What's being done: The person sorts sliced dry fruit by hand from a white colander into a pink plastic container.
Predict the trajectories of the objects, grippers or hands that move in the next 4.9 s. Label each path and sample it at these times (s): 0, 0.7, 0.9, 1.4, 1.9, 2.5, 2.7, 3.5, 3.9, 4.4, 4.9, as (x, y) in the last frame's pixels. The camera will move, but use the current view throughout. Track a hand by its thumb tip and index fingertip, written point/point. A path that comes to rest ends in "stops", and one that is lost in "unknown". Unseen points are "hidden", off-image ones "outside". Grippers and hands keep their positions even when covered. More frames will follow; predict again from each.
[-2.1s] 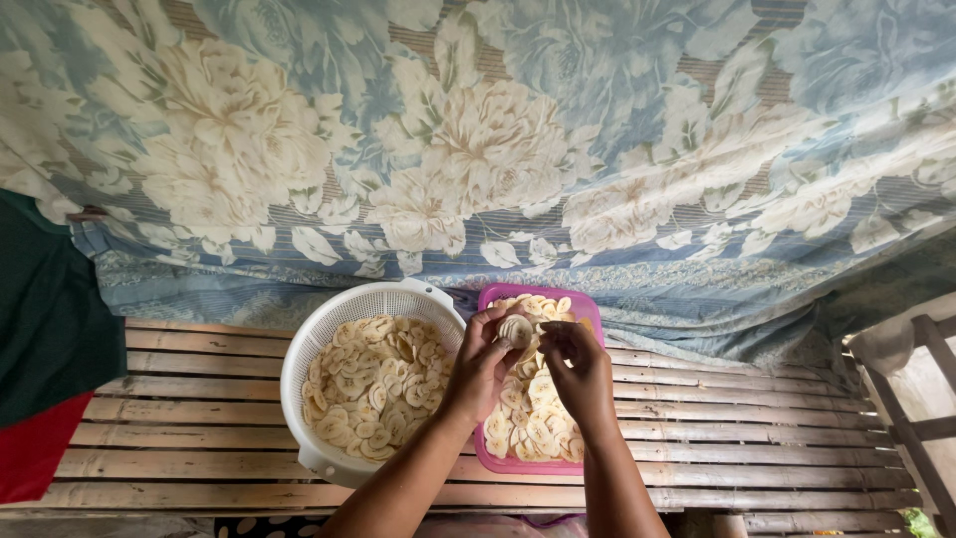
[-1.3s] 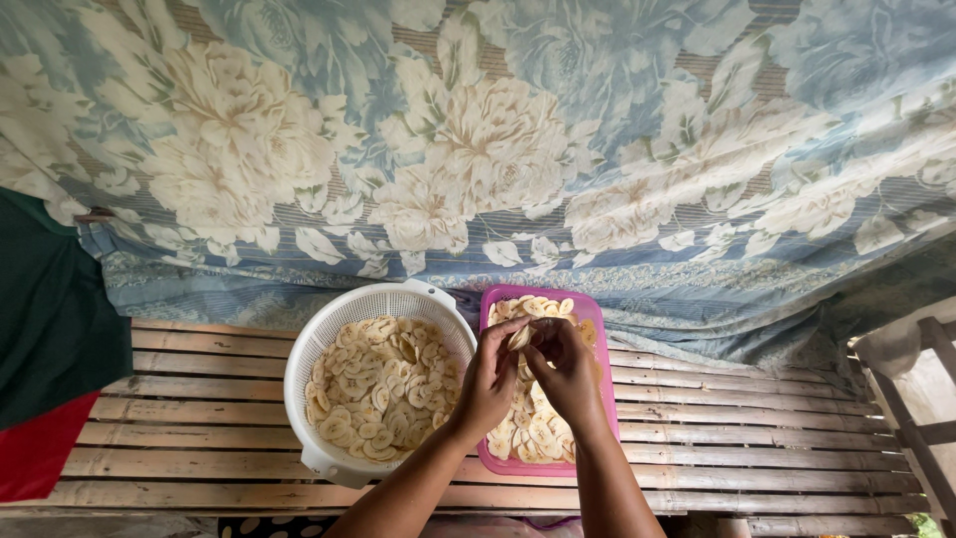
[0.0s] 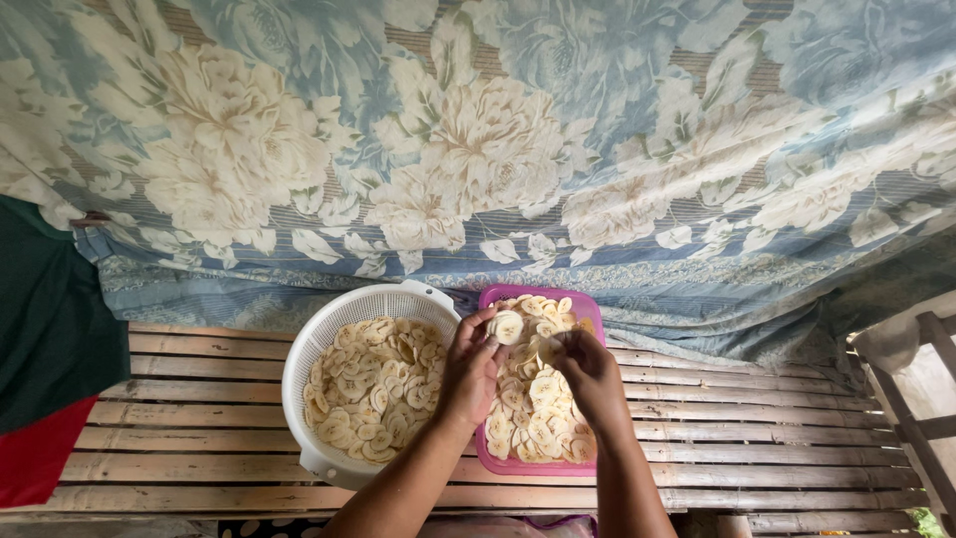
small stack of banana slices: (508, 327) (512, 336) (511, 337) (513, 340) (513, 336) (513, 333) (512, 333) (510, 326) (513, 328) (520, 331) (526, 337)
left hand: (496, 336)/(495, 314) (502, 345)/(502, 327) (497, 340)/(497, 325) (516, 360)/(510, 330) (514, 353)/(515, 330) (506, 344)/(511, 326) (506, 348)/(509, 329) (497, 334)/(498, 316) (506, 340)/(505, 319) (514, 345)/(517, 327) (517, 350)/(523, 336)
right hand: (551, 354)/(553, 345) (524, 354)/(522, 340) (564, 341)/(556, 340) (517, 356)/(525, 336) (526, 343)/(529, 331) (516, 345)/(525, 332) (514, 345)/(525, 328) (538, 358)/(539, 351) (524, 342)/(526, 332) (544, 365)/(543, 355) (532, 346)/(536, 332)

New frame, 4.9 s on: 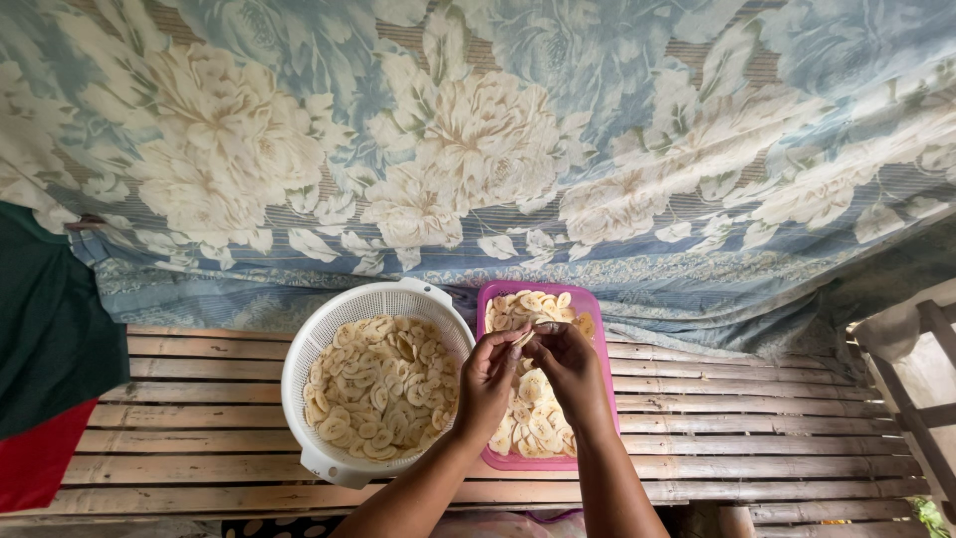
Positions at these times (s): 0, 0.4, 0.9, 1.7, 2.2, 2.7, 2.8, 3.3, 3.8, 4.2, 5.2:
small stack of banana slices: (526, 336) (523, 339) (519, 330) (546, 337) (516, 317) (536, 317) (534, 312) (515, 302) (528, 299) (514, 280) (529, 264)
left hand: (517, 350)/(522, 336) (515, 348)/(521, 333) (503, 335)/(509, 325) (537, 355)/(542, 341) (507, 323)/(508, 310) (530, 328)/(534, 311) (527, 324)/(528, 306) (501, 301)/(508, 292) (517, 297)/(525, 289) (510, 284)/(510, 273) (528, 268)/(528, 257)
right hand: (532, 345)/(536, 331) (530, 348)/(535, 331) (556, 358)/(555, 345) (550, 339)/(553, 328) (559, 344)/(560, 333) (541, 319)/(544, 307) (537, 317)/(539, 304) (548, 325)/(551, 314) (565, 321)/(564, 316) (547, 308)/(551, 303) (578, 340)/(571, 335)

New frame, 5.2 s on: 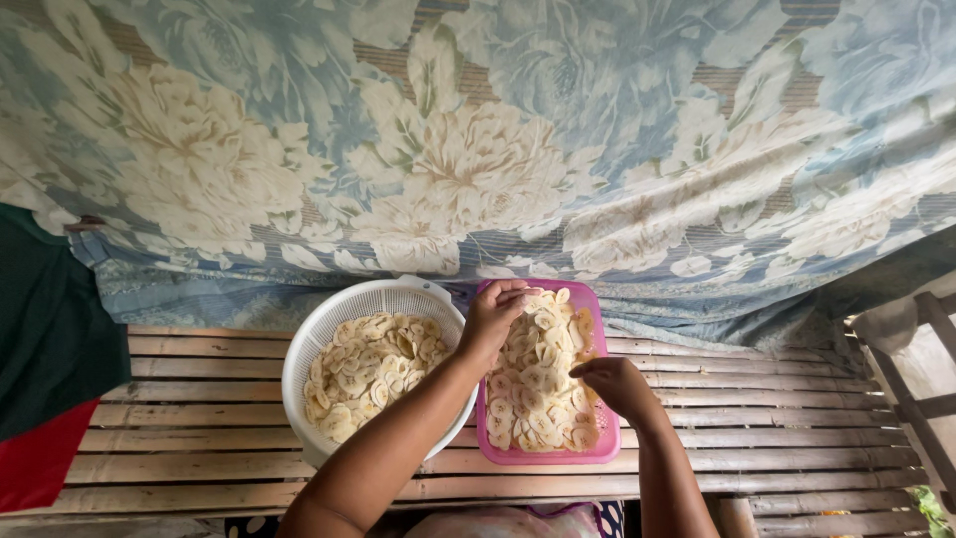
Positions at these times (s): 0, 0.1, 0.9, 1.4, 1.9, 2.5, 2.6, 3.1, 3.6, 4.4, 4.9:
small clump of banana slices: hidden hidden hidden (433, 336) (488, 348) (510, 337) (514, 335) (530, 328) hidden hidden hidden
left hand: (526, 298)/(526, 285) (537, 308)/(538, 297) (370, 350)/(389, 338) (434, 351)/(437, 338) (481, 351)/(485, 348) (516, 342)/(526, 331) (518, 329)/(526, 322) (527, 334)/(523, 322) (413, 342)/(418, 340) (504, 344)/(500, 338) (539, 370)/(537, 369)
right hand: (581, 372)/(572, 364) (577, 363)/(574, 350) (561, 383)/(563, 373) (504, 364)/(505, 346) (495, 362)/(501, 350) (525, 339)/(528, 321) (536, 328)/(538, 318) (534, 335)/(536, 323) (564, 373)/(564, 355) (522, 320)/(518, 319) (576, 349)/(582, 345)

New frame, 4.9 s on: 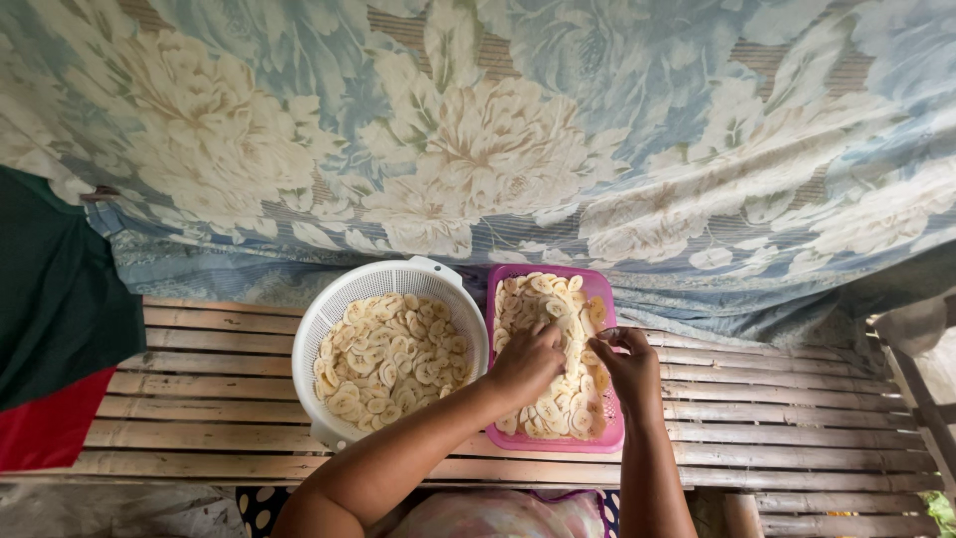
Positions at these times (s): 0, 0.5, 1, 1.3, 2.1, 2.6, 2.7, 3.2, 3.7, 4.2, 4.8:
large handful of banana slices: hidden hidden hidden hidden (439, 357) (430, 338) (421, 331) (419, 321) (422, 315) (411, 324) (464, 306)
left hand: (555, 358)/(553, 357) (409, 359)/(406, 336) (411, 377)/(412, 351) (410, 390)/(422, 346) (451, 378)/(431, 346) (430, 346)/(434, 335) (423, 336)/(428, 324) (408, 302)/(423, 294) (384, 293)/(418, 286) (360, 320)/(411, 303) (458, 332)/(467, 286)
right hand: (594, 340)/(600, 336) (587, 335)/(588, 329) (501, 368)/(502, 360) (473, 386)/(478, 357) (475, 377)/(480, 359) (475, 376)/(478, 354) (473, 366)/(477, 340) (451, 323)/(449, 311) (449, 335)/(446, 321) (436, 340)/(434, 317) (474, 327)/(474, 309)

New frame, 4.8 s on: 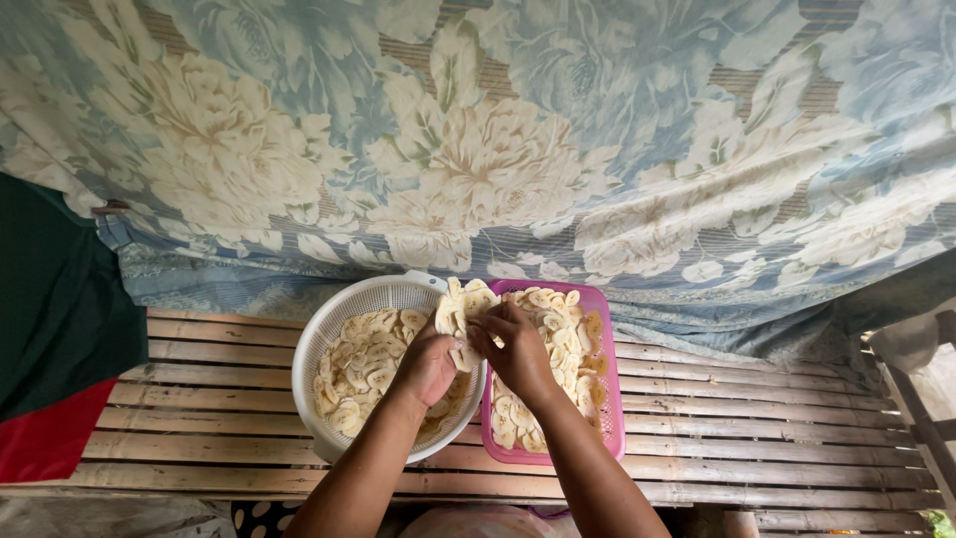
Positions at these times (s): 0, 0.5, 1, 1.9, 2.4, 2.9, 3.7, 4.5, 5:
large handful of banana slices: (463, 315) (484, 318) (489, 323) (502, 325) (505, 311) (495, 311) (504, 344) (508, 352) (502, 341)
left hand: (457, 341)/(465, 296) (480, 327)/(493, 305) (475, 321)/(491, 311) (508, 332)/(509, 311) (517, 328)/(512, 301) (504, 320)/(498, 294) (510, 341)/(514, 326) (513, 351)/(520, 346) (518, 343)/(523, 329)
right hand: (472, 335)/(473, 318) (492, 336)/(495, 321) (539, 320)/(538, 314) (534, 324)/(537, 320) (518, 325)/(532, 317) (567, 339)/(570, 336) (549, 348)/(559, 334) (571, 379)/(563, 365) (529, 348)/(522, 331)

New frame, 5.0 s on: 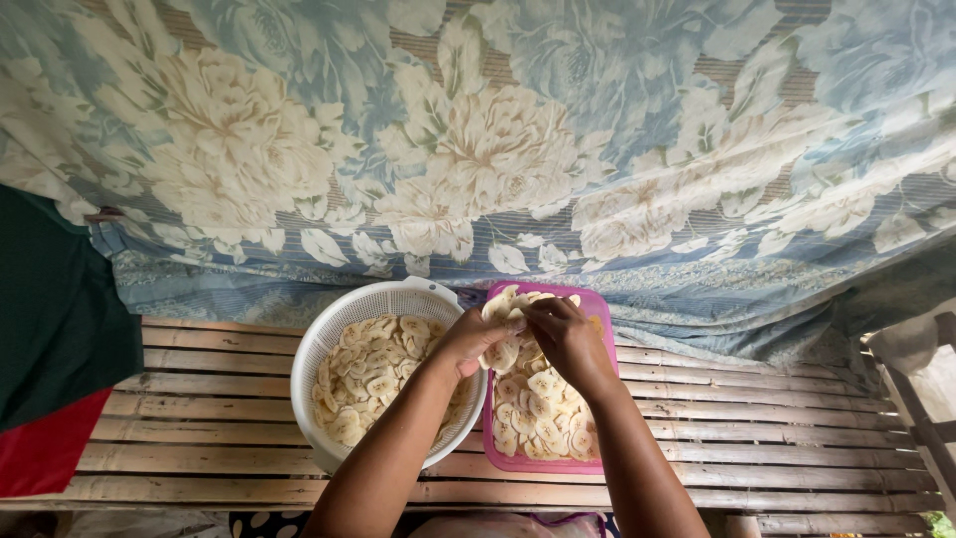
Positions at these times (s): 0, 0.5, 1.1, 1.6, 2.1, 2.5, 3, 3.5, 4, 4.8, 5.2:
large handful of banana slices: (505, 321) (500, 306) (508, 313) (504, 313) (519, 314) (513, 315) (526, 329) (526, 324) (526, 320) (501, 310) (516, 310)
left hand: (520, 323)/(525, 312) (514, 305)/(517, 300) (526, 316)/(528, 306) (521, 309)/(523, 304) (536, 315)/(538, 298) (529, 312)/(534, 306) (548, 318)/(551, 317) (538, 311)/(537, 312) (539, 308)/(542, 300) (513, 296)/(514, 287) (527, 300)/(531, 298)
right hand: (531, 325)/(525, 309) (563, 284)/(560, 276) (542, 291)/(539, 291) (592, 296)/(583, 305) (548, 297)/(546, 289) (598, 301)/(594, 301) (601, 301)/(595, 300) (552, 331)/(560, 322) (552, 321)/(559, 321) (566, 304)/(564, 300) (547, 308)/(547, 303)

